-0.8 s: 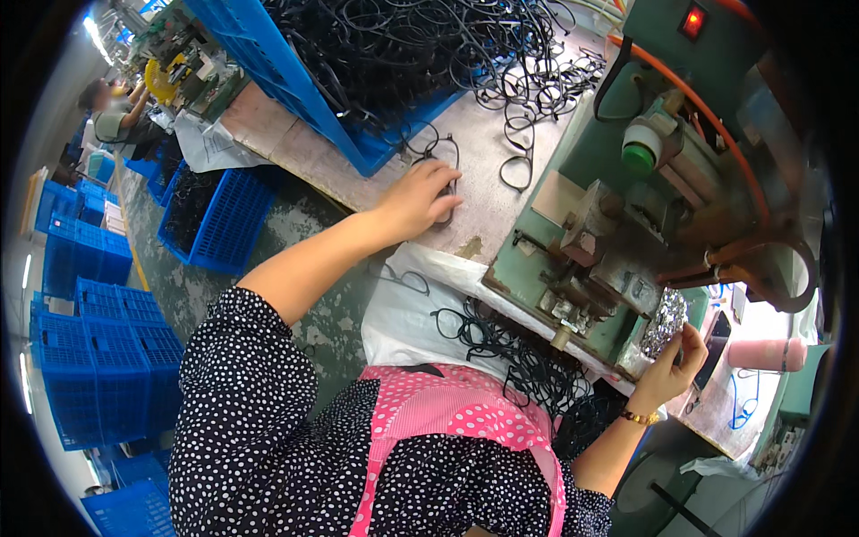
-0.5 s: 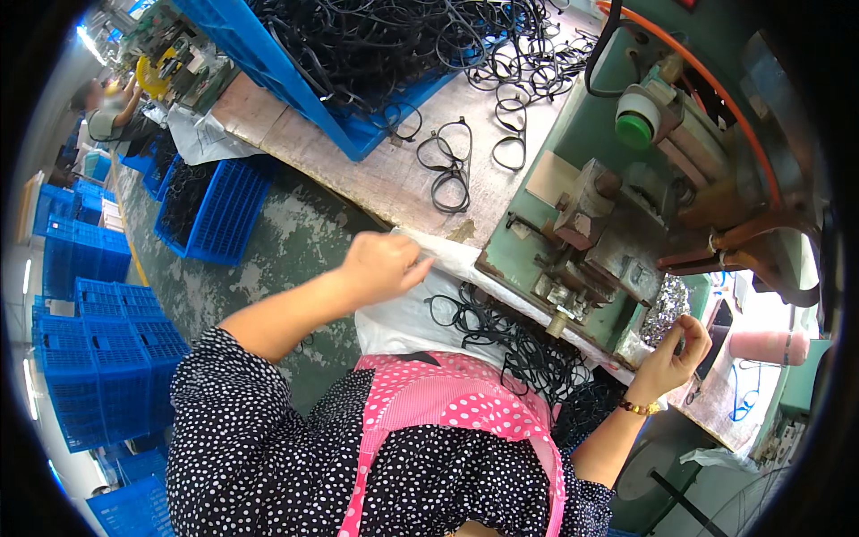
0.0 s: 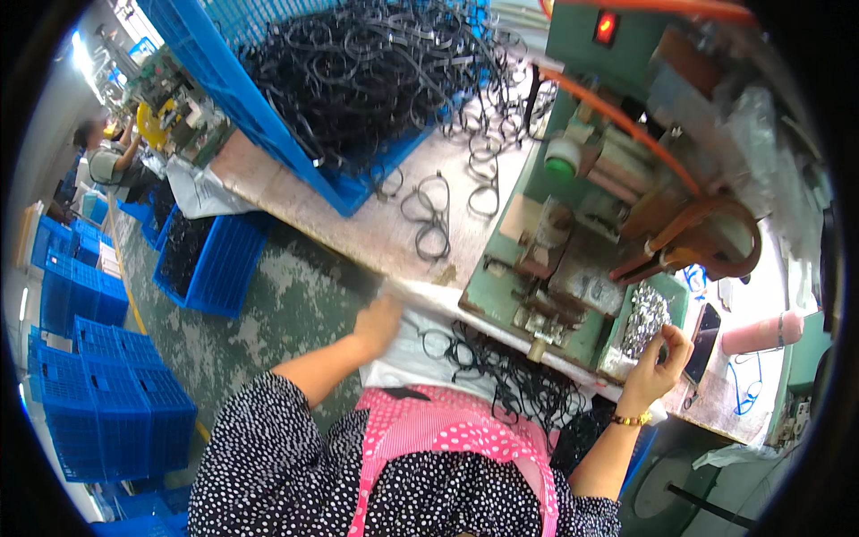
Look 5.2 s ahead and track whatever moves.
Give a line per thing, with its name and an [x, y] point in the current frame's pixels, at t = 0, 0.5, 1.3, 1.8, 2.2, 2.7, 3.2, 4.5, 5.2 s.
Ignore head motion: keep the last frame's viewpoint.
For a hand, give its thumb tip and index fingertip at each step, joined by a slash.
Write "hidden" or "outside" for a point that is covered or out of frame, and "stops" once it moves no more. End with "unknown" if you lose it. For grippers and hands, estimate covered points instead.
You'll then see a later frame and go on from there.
black eyeglass frame: [390, 309] [390, 307] [496, 149] [596, 273] [583, 286] [629, 298] [620, 294] hidden hidden
tangled black eyeglass frames: [428, 216] [428, 216] [428, 216] [428, 216] [428, 216] [428, 216] [432, 198] [426, 175] [543, 175]
left hand: [396, 330]/[395, 310] [403, 326]/[392, 301] [525, 176]/[535, 157] [598, 295]/[601, 276] [595, 308]/[598, 283] [601, 311]/[609, 284] [454, 216]/[440, 206] [402, 160]/[419, 167] [514, 176]/[523, 156]
right hand: [660, 337]/[665, 330] [655, 337]/[658, 333] [587, 286]/[623, 255] [633, 307]/[656, 282] [666, 340]/[676, 329] [641, 330]/[646, 328] [646, 327]/[652, 321] [648, 331]/[651, 323] [591, 291]/[621, 263]

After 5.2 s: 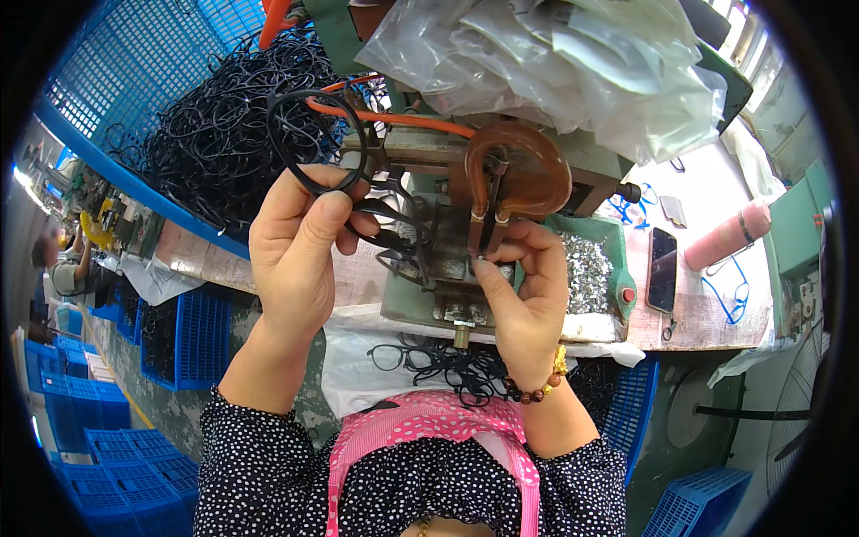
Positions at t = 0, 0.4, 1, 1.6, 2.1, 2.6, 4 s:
tangled black eyeglass frames: [356, 188] [362, 189] [404, 251] [448, 257] [464, 320] [437, 311] [472, 316]
left hand: [330, 201]/[341, 177] [339, 197]/[353, 176] [389, 270]/[394, 242] [432, 281]/[445, 262] [450, 334]/[467, 310] [416, 309]/[419, 288] [452, 327]/[467, 304]
right hand: [483, 267]/[505, 229] [479, 265]/[504, 225] [495, 281]/[516, 248] [486, 307]/[499, 283] [475, 347]/[482, 318] [471, 346]/[473, 324] [483, 357]/[483, 337]

